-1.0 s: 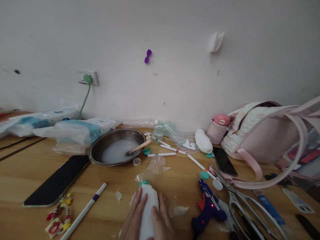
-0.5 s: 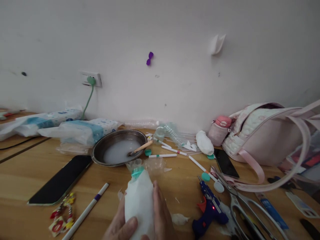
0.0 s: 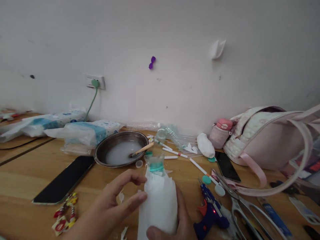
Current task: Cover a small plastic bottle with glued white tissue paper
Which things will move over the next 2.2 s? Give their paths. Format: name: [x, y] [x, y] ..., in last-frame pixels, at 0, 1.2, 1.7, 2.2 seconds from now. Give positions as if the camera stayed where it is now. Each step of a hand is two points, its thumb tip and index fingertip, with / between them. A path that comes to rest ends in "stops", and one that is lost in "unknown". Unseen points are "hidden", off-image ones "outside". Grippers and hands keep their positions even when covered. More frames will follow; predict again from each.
small plastic bottle wrapped in white tissue: [158, 203] [168, 207] [160, 211] [169, 196]
left hand: [146, 191]/[142, 185] [162, 217]/[173, 191] [155, 231]/[169, 188] [157, 195]/[159, 193]

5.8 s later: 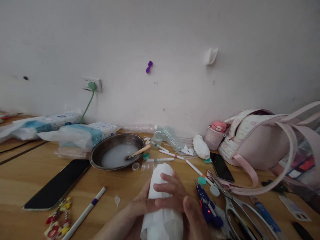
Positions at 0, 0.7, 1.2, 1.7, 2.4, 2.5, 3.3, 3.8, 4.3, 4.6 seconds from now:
small plastic bottle wrapped in white tissue: [162, 203] [164, 201] [165, 201] [157, 198] [108, 142] [106, 142] [106, 143] [108, 145] [120, 152] [123, 154]
wooden-handled paintbrush: [138, 152] [138, 152] [138, 152] [138, 152] [145, 143] [139, 144] [147, 135] [153, 136] [167, 137] [161, 148]
right hand: [183, 200]/[157, 196] [181, 197]/[164, 175] [186, 190]/[165, 174] [196, 200]/[166, 178] [139, 142]/[142, 146] [139, 138]/[141, 141] [145, 130]/[149, 132] [154, 127]/[156, 130] [186, 130]/[184, 136] [180, 134]/[181, 140]

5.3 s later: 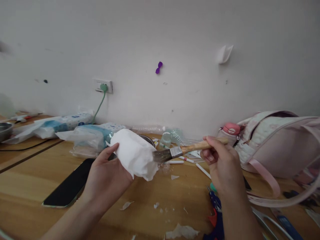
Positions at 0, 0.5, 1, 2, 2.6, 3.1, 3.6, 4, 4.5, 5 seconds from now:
small plastic bottle wrapped in white tissue: [134, 153] [141, 159] [141, 159] [142, 159] [143, 168] [132, 151] [133, 152] [130, 149] [131, 150] [135, 153]
wooden-handled paintbrush: [190, 149] [181, 153] [188, 160] [222, 157] [227, 149] hidden hidden hidden [192, 158] [204, 157]
left hand: [121, 146]/[135, 137] [136, 151]/[146, 146] unknown
right hand: [205, 137]/[205, 141] [202, 137]/[199, 141] [209, 147]/[208, 150] [254, 156]/[245, 152] [258, 151]/[252, 147] unknown

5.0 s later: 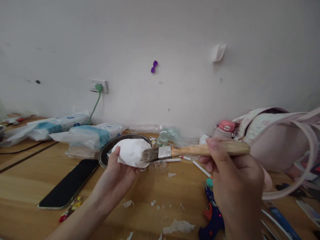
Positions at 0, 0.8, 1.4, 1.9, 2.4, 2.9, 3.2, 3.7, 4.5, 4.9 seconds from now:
small plastic bottle wrapped in white tissue: [131, 152] [125, 150] [119, 150] [123, 151] [132, 155] [134, 157] [133, 156] [136, 160] [133, 157] [127, 155]
wooden-handled paintbrush: [190, 151] [147, 150] hidden hidden hidden hidden hidden hidden hidden hidden
left hand: [122, 149]/[133, 139] [113, 144]/[127, 136] [109, 142]/[126, 134] [111, 144]/[125, 134] [119, 149]/[132, 139] [121, 149]/[136, 141] [123, 150]/[139, 144] [124, 151]/[139, 145] [123, 149]/[138, 144] [115, 146]/[130, 140]
right hand: [210, 141]/[208, 144] [147, 151]/[146, 150] [153, 171]/[148, 162] [153, 174]/[144, 168] [175, 167]/[156, 161] [180, 169]/[163, 163] [170, 178]/[149, 172] [163, 176]/[150, 170] [156, 185]/[144, 168] [146, 186]/[141, 171]

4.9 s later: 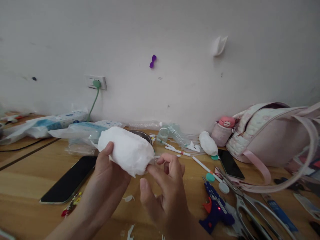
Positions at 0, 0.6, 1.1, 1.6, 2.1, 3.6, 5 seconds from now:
small plastic bottle wrapped in white tissue: [126, 150] [133, 153] [129, 152] [134, 153] [134, 153] [132, 153] [133, 157]
left hand: [114, 141]/[129, 136] [121, 145]/[137, 139] [118, 141]/[134, 137] [127, 146]/[141, 142] [125, 147]/[140, 142] [121, 146]/[137, 139] [129, 148]/[140, 143]
right hand: [146, 180]/[140, 166] [162, 172]/[155, 158] [147, 174]/[143, 165] [149, 170]/[145, 161] [144, 175]/[140, 164] [158, 175]/[146, 156] [157, 164]/[160, 164]

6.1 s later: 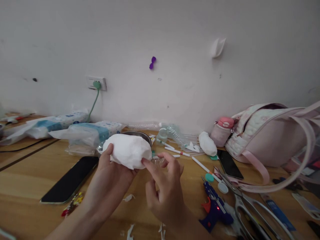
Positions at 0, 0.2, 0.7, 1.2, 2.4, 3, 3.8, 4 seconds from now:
right hand: [154, 179]/[142, 160] [154, 180]/[143, 162] [157, 181]/[146, 165] [150, 176]/[146, 166] [146, 186]/[149, 162] [144, 182]/[144, 163] [149, 180]/[146, 162] [150, 178]/[147, 162]

